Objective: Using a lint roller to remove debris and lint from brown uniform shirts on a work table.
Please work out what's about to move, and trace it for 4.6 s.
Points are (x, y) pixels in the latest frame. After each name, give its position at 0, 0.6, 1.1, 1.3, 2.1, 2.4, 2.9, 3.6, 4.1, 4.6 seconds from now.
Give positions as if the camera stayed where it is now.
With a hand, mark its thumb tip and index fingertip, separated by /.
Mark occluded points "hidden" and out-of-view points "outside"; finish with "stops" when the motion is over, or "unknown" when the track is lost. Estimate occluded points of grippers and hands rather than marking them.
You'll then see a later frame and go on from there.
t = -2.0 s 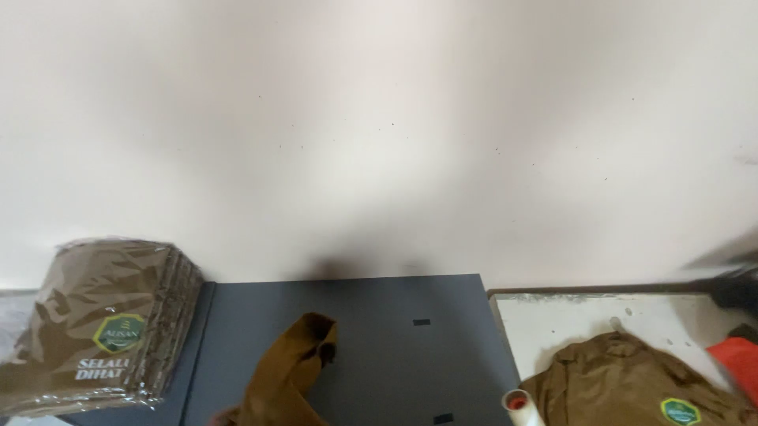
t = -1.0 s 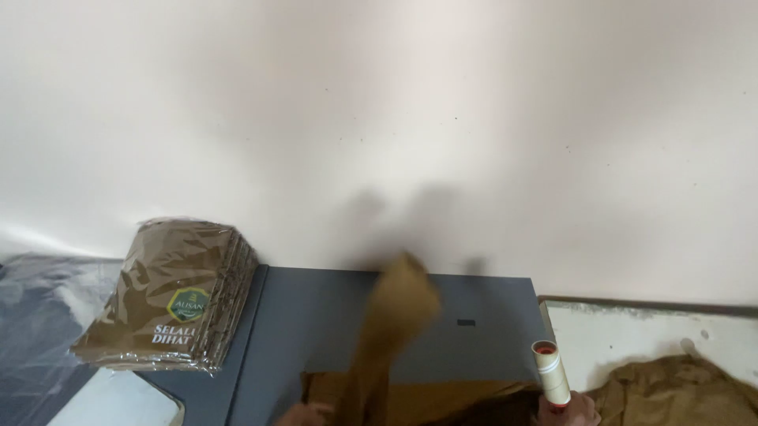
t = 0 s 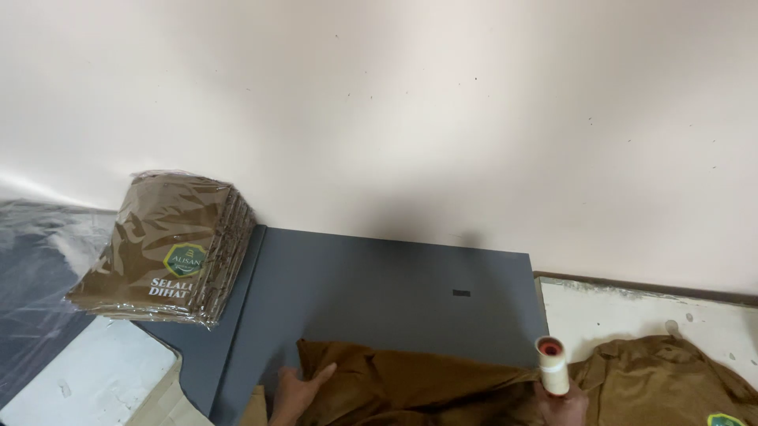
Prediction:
lint roller with red handle: (554, 376) (632, 411) (712, 391) (667, 315) (509, 310) (495, 328) (541, 290) (576, 286) (664, 302) (627, 285)
brown long-sleeve shirt with logo: (420, 393) (401, 395) (410, 366) (413, 355) (404, 350) (394, 345) (402, 351) (409, 349) (405, 348) (406, 330)
left hand: (326, 364)/(292, 374) (207, 342)/(218, 337) (186, 339)/(203, 338) (203, 308)/(225, 311) (315, 304)/(314, 282) (311, 314)/(292, 299) (287, 286)/(295, 270) (275, 279)/(283, 264) (255, 287)/(240, 284) (261, 253)/(251, 249)
right hand: (532, 382)/(543, 372) (634, 383)/(641, 370) (666, 336)/(685, 334) (613, 308)/(637, 313) (512, 325)/(518, 309) (507, 343)/(510, 312) (526, 300)/(541, 311) (566, 303)/(563, 309) (612, 314)/(604, 307) (580, 292)/(580, 284)

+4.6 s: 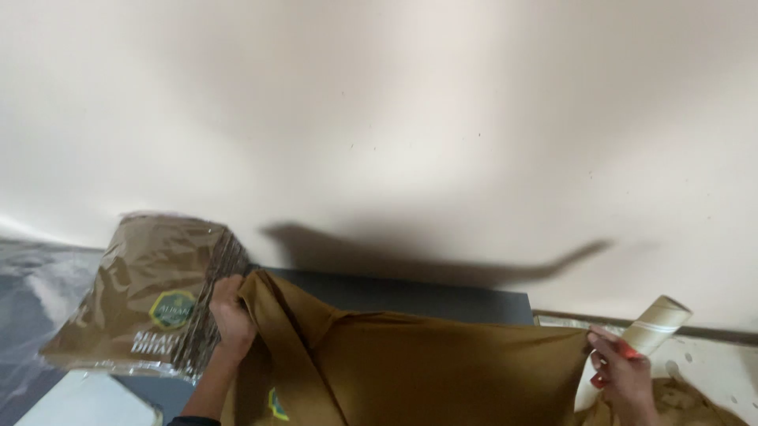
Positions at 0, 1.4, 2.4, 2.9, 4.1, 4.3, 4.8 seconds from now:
lint roller with red handle: (644, 335) (504, 348) outside outside (527, 409) outside (506, 411)
brown long-sleeve shirt with logo: (409, 376) (411, 388) (390, 373) (391, 384) stops
left hand: (254, 290)/(243, 285) (336, 324)/(321, 283) (256, 319)/(266, 310) outside/(308, 388) (311, 386)/(294, 348) (308, 370)/(291, 334) (313, 344)/(296, 318)
right hand: (593, 340)/(592, 329) (509, 366)/(504, 327) outside/(440, 399) outside/(442, 415) outside outside outside

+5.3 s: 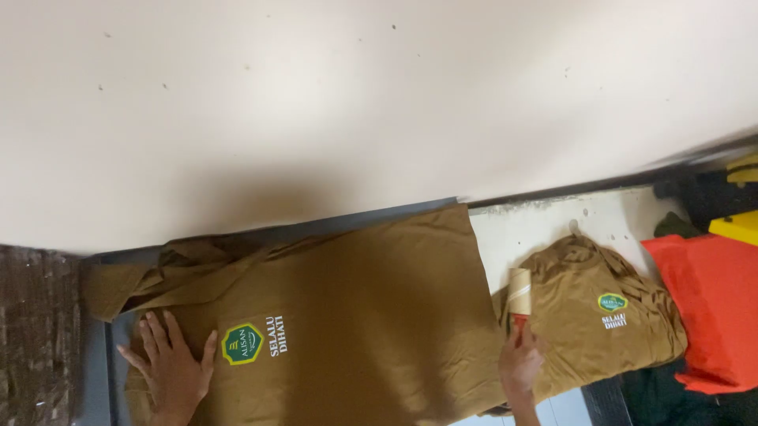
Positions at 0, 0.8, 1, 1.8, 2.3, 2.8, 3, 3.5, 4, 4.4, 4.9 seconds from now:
lint roller with red handle: (519, 303) (414, 276) (358, 307) (399, 304) (400, 308) (548, 275) (440, 309) (569, 337) (458, 339) (461, 331) (371, 347)
left hand: (218, 325)/(170, 304) (226, 336)/(185, 301) (229, 335)/(187, 301) (234, 337)/(189, 303) (233, 339)/(190, 303) (232, 333)/(190, 300) (230, 337)/(189, 300) (230, 334)/(191, 299) (267, 410)/(232, 382) outside outside
right hand: (515, 326)/(521, 322) (436, 306)/(432, 295) (388, 325)/(384, 309) (421, 323)/(422, 322) (426, 334)/(426, 326) (529, 295)/(534, 295) (449, 338)/(454, 332) (540, 344)/(549, 349) (464, 368)/(470, 361) (459, 356)/(469, 356) (373, 384)/(380, 372)

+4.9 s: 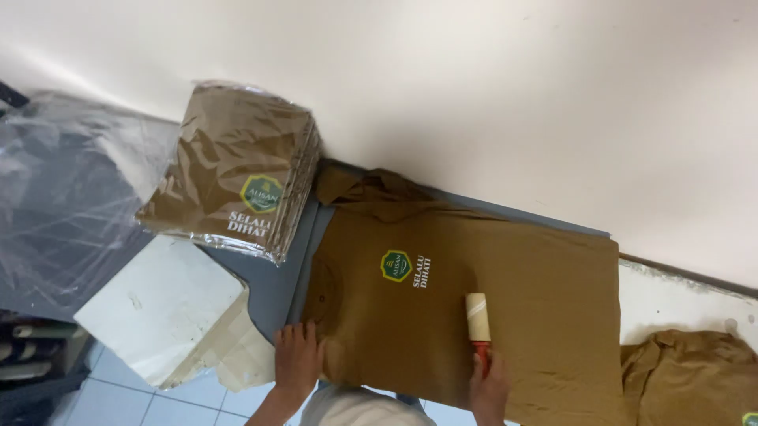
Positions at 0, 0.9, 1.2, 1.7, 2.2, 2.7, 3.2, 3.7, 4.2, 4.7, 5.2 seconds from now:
lint roller with red handle: (478, 329) (452, 297) (389, 315) (430, 283) (420, 202) (393, 236) (387, 247) (382, 250) (408, 242) (423, 304) (413, 258)
left hand: (326, 344)/(314, 325) (340, 342)/(343, 318) (337, 339)/(339, 326) (346, 331)/(351, 300) (369, 343)/(359, 306) (374, 325)/(350, 273) (383, 337)/(373, 285) (383, 341)/(380, 293) (369, 332)/(366, 292) (391, 243)/(393, 215) (377, 310)/(354, 256)
right hand: (471, 361)/(480, 354) (448, 327)/(456, 323) (412, 330)/(417, 320) (440, 314)/(442, 307) (436, 223)/(432, 213) (417, 243)/(406, 226) (418, 253)/(409, 231) (412, 253)/(400, 240) (436, 255)/(426, 238) (451, 303)/(448, 292) (444, 277)/(433, 257)

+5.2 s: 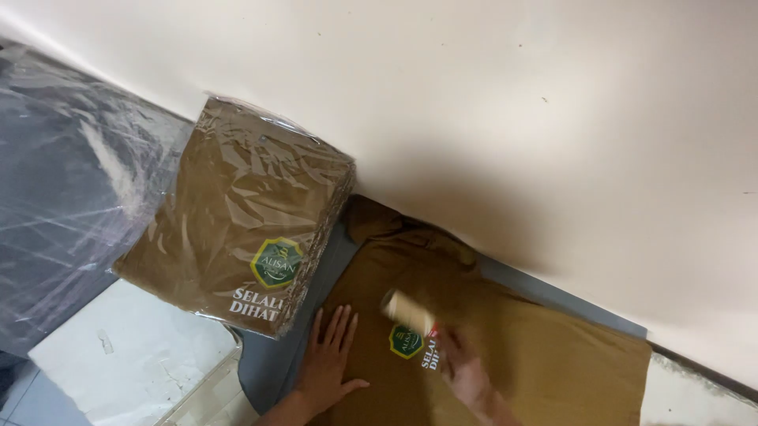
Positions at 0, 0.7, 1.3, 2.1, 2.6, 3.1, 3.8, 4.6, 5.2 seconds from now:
lint roller with red handle: (418, 318) (396, 310) (442, 328) (542, 327) (452, 413) (472, 425) outside (559, 350) (540, 411)
brown long-sleeve shirt with logo: (474, 373) (474, 373) (474, 373) (474, 373) (474, 373) (474, 373) (474, 373) (487, 385) (478, 374)
left hand: (371, 383)/(358, 316) (345, 400)/(325, 314) (337, 396)/(362, 312) (330, 404)/(356, 318) (335, 414)/(374, 366) (332, 399)/(364, 367) (353, 415)/(356, 381) (430, 342)/(435, 294) (400, 404)/(388, 358)
right hand: (447, 348)/(441, 325) (421, 335)/(416, 319) (460, 364)/(457, 347) (534, 361)/(535, 355) outside outside outside (562, 375)/(566, 363) outside

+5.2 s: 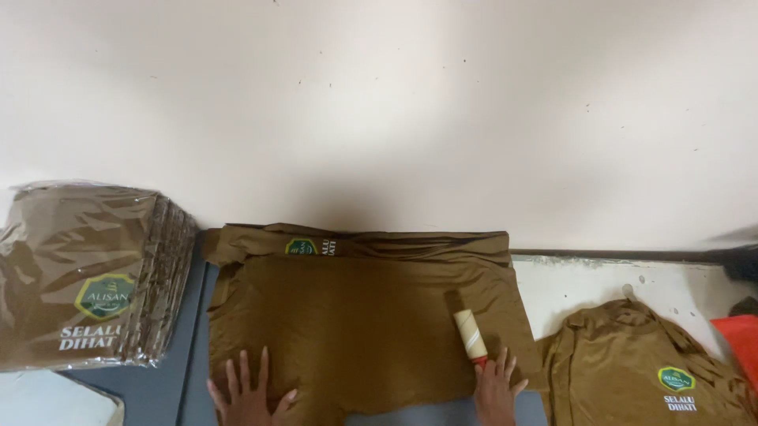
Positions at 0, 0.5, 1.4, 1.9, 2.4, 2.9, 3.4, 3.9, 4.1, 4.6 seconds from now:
lint roller with red handle: (474, 344) (416, 383) outside (535, 401) (521, 381) (363, 393) (561, 355) (483, 356) (419, 369) (396, 378)
left hand: (295, 381)/(264, 343) (285, 411)/(260, 371) outside outside/(279, 413) (272, 420)/(239, 379) (265, 405)/(246, 388) (250, 399)/(235, 394) (234, 404)/(235, 381) (240, 400)/(235, 382) (248, 397)/(239, 376)
right hand: (478, 360)/(487, 358) (431, 417)/(441, 411) outside outside (518, 425)/outside outside (547, 401)/(548, 411) (472, 407)/(481, 414) (444, 421)/(453, 418) (413, 425)/outside

